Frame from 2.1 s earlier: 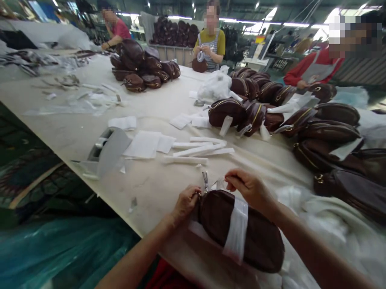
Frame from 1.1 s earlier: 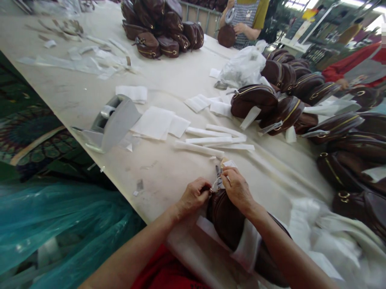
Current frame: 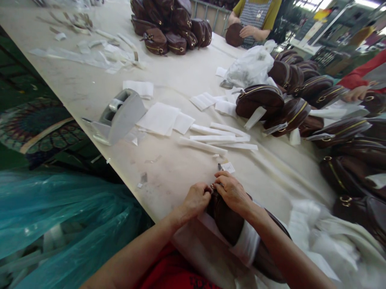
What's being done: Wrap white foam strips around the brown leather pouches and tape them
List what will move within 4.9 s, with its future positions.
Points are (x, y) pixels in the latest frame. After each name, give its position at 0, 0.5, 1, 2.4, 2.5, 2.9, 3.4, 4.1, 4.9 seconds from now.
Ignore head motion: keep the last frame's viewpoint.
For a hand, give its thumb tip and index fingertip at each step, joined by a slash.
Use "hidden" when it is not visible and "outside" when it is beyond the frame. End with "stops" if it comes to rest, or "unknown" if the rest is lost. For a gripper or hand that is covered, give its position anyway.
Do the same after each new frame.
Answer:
small hang tag with string: (228, 168) (224, 165) (210, 166) (210, 167) (210, 167) (210, 167) (213, 166) (203, 169) (203, 172)
left hand: (208, 194)/(213, 197) (202, 191)/(204, 194) (198, 186)/(197, 191) (204, 185)/(207, 186) (204, 185)/(207, 187) (205, 189)/(208, 192) (209, 185)/(209, 186) (202, 177)/(205, 176) (203, 176)/(201, 178)
right hand: (217, 184)/(215, 188) (215, 182)/(211, 184) (210, 185)/(206, 189) (212, 184)/(207, 186) (212, 184)/(207, 186) (212, 184)/(208, 186) (214, 183)/(208, 183) (215, 179)/(210, 176) (208, 178)/(204, 175)

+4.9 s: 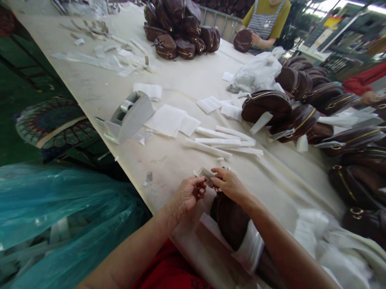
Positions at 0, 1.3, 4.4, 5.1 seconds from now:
small hang tag with string: (207, 174) (215, 181) hidden hidden
brown leather pouch with loose foam tab: (298, 124) (298, 124) (298, 124) (330, 175)
left hand: (207, 178)/(205, 180) (217, 183)/(212, 174) unknown
right hand: (212, 180)/(207, 177) (217, 180)/(216, 182) (299, 116)/(319, 114) (382, 194)/outside

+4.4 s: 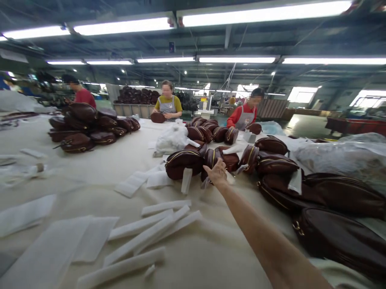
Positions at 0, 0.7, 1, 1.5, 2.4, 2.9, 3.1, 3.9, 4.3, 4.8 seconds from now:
brown leather pouch with loose foam tab: (212, 161) (254, 210) outside outside outside outside outside outside outside outside
right hand: (205, 167)/(216, 159) (280, 230)/(285, 207) unknown

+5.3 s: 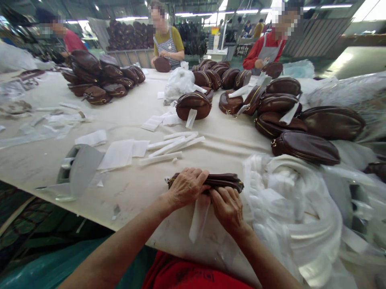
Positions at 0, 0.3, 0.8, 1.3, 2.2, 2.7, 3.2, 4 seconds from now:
brown leather pouch with loose foam tab: (207, 184) (208, 184) (202, 190) (203, 194) (207, 195) (207, 197) stops
long folded white foam strip: hidden hidden hidden hidden (191, 151) (210, 167) (207, 164) (203, 170)
left hand: (209, 186)/(207, 176) (211, 178)/(205, 171) (209, 168)/(207, 169) (208, 172)/(204, 176) (207, 173)/(204, 172) (206, 175)/(203, 170) stops
right hand: (215, 196)/(210, 194) (220, 183)/(226, 168) (217, 173)/(221, 176) (216, 170)/(217, 177) (203, 152)/(201, 155) (207, 169)/(206, 170) (210, 164)/(208, 167) (205, 169)/(204, 175)

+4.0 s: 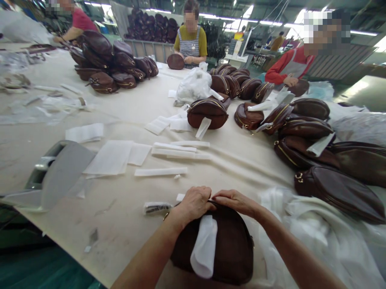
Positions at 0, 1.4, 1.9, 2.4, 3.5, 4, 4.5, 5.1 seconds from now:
brown leather pouch with loose foam tab: (213, 243) hidden (226, 259) (221, 230) (212, 238) (208, 240) (214, 265) outside
long folded white foam strip: (211, 199) hidden hidden hidden (268, 277) stops
thin white foam strip: hidden hidden hidden hidden hidden hidden outside (246, 214)
piece of clear tape: hidden hidden hidden hidden outside (292, 243) hidden hidden
right hand: (215, 201)/(211, 205) (217, 236)/(221, 232) (214, 276)/(222, 248) (225, 210)/(223, 204) outside (319, 262)/(309, 254) outside/(372, 231) (259, 213)/(278, 229)

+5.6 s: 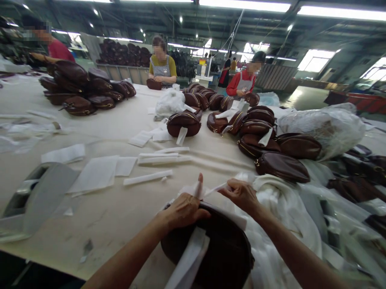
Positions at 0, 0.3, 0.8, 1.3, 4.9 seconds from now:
thin white foam strip: (214, 189) (212, 201) (193, 184) (193, 184) hidden
piece of clear tape: (198, 189) (200, 189) (204, 193) (209, 186) hidden
left hand: (208, 214)/(203, 181) (209, 214)/(201, 180) (208, 215)/(207, 179) (208, 219)/(206, 197) unknown
right hand: (217, 189)/(231, 197) (215, 203)/(225, 209) (210, 204)/(203, 197) (211, 190)/(204, 190) unknown

